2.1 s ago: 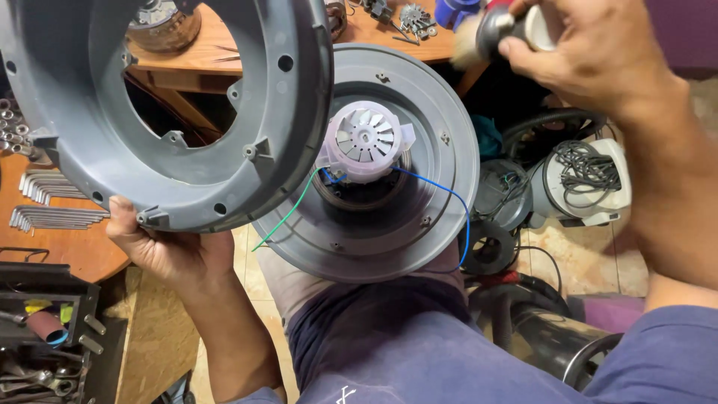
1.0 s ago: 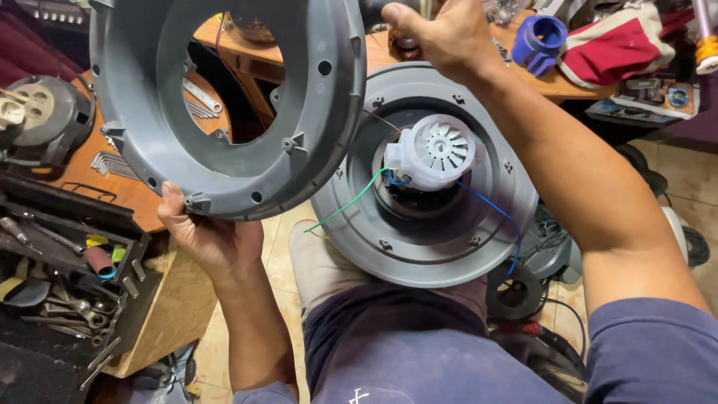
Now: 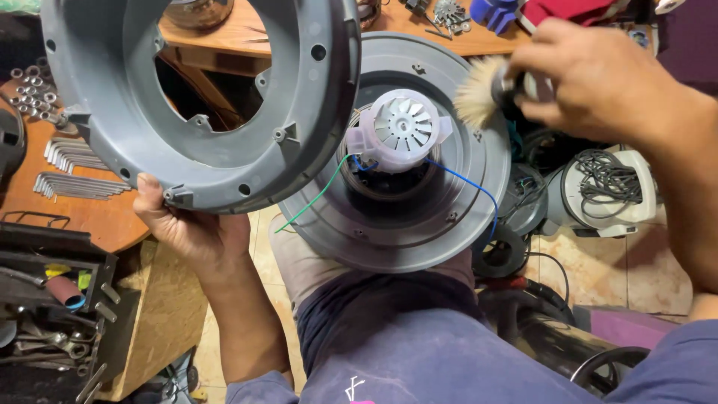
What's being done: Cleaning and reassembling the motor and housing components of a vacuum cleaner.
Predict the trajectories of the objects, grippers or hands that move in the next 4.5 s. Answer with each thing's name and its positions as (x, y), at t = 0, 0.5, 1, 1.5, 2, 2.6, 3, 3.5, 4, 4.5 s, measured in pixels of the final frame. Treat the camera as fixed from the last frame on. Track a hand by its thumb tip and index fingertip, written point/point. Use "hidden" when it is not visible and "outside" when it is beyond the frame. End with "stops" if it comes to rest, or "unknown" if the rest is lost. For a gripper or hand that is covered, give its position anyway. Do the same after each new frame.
gray plastic housing ring: (204, 62) (191, 87) (175, 87) (209, 66) (225, 56) (295, 30) (364, 25) (437, 30) (466, 42) (439, 88)
round bristle brush: (505, 90) (327, 180) (547, 196) outside (528, 11) (508, 18) (501, 22) (486, 29) stops
left hand: (141, 182)/(155, 145) (124, 194)/(136, 183) (112, 196)/(124, 177) (144, 184)/(155, 156) (152, 168)/(165, 138) (185, 136)/(205, 112) (249, 124)/(258, 85) (350, 219)/(322, 158) (370, 282)/(390, 269) (291, 228)/(278, 184)
right hand: (524, 130)/(513, 101) (356, 204)/(339, 180) (570, 200)/(541, 174) outside (493, 38)/(514, 16) (497, 52)/(522, 32) (598, 5)/(527, 2) (594, 47)/(566, 43) (631, 37)/(591, 26) (580, 66)/(541, 65)

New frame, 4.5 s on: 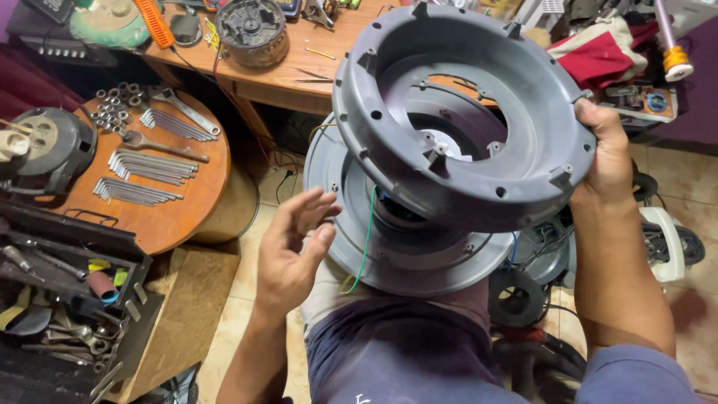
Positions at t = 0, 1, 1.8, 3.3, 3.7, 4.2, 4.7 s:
gray plastic housing ring: (462, 118) (496, 188) (498, 104) (459, 70) (460, 82) (468, 105) (475, 105)
left hand: (330, 231)/(321, 191) (387, 205)/(396, 197) (423, 195)/(418, 147) (425, 136)/(429, 118) (421, 156)/(417, 129) (388, 149)/(379, 123) (386, 147)/(386, 128)
right hand: (589, 107)/(554, 104) (603, 158)/(570, 134) (662, 77)/(607, 56) (583, 69)/(543, 57) (574, 79)/(537, 68) (578, 83)/(543, 81) (588, 89)/(546, 83)

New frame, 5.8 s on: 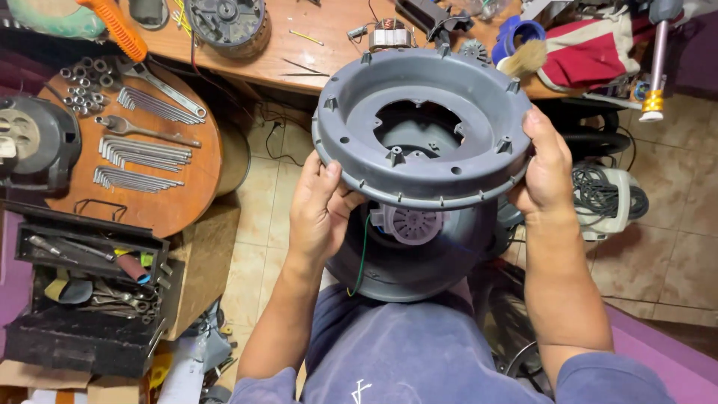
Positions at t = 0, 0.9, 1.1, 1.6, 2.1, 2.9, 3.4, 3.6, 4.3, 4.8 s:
gray plastic housing ring: (421, 127) (406, 143) (404, 144) (399, 125) (410, 110) (462, 131) (422, 149) (441, 152) (444, 188) (442, 197)
left hand: (329, 164)/(342, 142) (346, 190)/(342, 151) (344, 188)/(341, 151) (342, 196)/(332, 148) (411, 210)/(384, 157) (353, 181)/(365, 151) (376, 210)/(358, 179) (388, 227)/(372, 195) (355, 203)/(361, 195) (366, 200)/(373, 199)
right hand: (532, 116)/(506, 98) (501, 153)/(510, 122) (449, 186)/(483, 125) (449, 207)/(481, 128) (435, 233)/(444, 182) (508, 223)/(485, 213) (526, 200)/(545, 160) (516, 179)/(524, 150) (498, 170)/(511, 131) (497, 170)/(509, 123)

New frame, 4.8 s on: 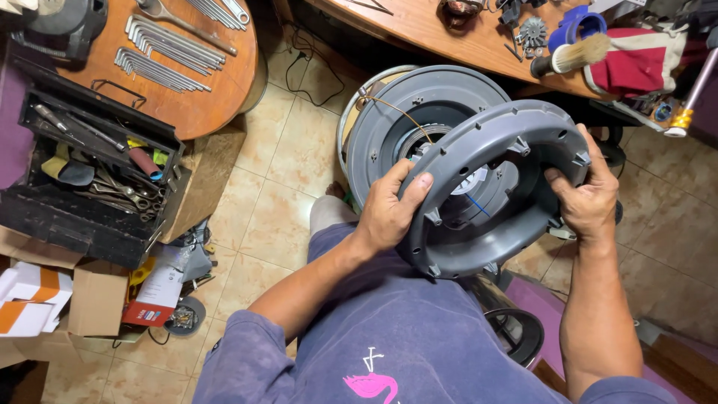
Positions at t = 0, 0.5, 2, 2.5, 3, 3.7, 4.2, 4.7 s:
gray plastic housing ring: (494, 189) (494, 197) (506, 176) (505, 172) (505, 168) (501, 186) (500, 197) (498, 207)
round gray base with motor and wires: (438, 155) (438, 155) (438, 156) (437, 153) (441, 163) (431, 174) (448, 205) (448, 205)
left hand: (427, 177)/(428, 177) (442, 163)/(447, 179) (400, 91)/(397, 88) (356, 149)/(353, 139) (358, 188)/(354, 182) (334, 196)/(324, 184) (389, 232)/(399, 176) (397, 214)/(422, 207)
right hand: (549, 172)/(578, 127) (550, 180)/(575, 139) (564, 168)/(576, 147) (565, 160)/(582, 132) (561, 153)/(577, 122) (552, 155)/(567, 113) unknown

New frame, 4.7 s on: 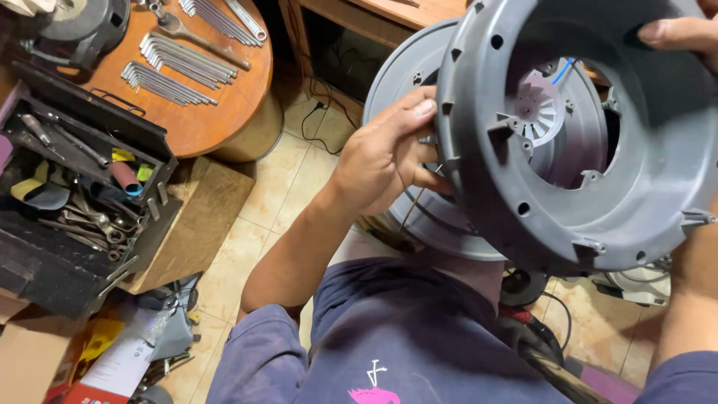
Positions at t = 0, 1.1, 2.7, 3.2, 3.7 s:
gray plastic housing ring: (578, 118) (576, 103) (604, 109) (572, 107) (513, 57)
left hand: (421, 106)/(461, 94) (438, 144)/(452, 112) (455, 140)/(474, 106) (442, 101)/(474, 115) (328, 67)/(352, 47)
right hand: (676, 54)/(650, 38) (611, 17)/(595, 13) unknown

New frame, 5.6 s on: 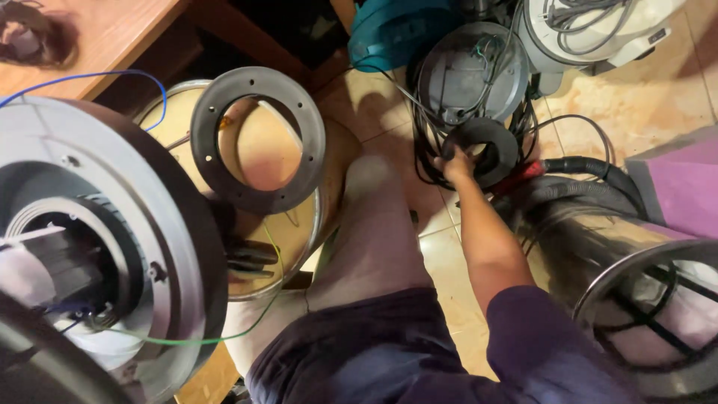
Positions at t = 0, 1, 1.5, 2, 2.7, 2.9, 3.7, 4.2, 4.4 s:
black foam ring: (482, 151) (470, 183) (432, 121) (80, 400) outside outside outside outside outside
right hand: (435, 159)/(451, 141) (438, 179)/(441, 174) (462, 192)/(486, 148) outside outside unknown

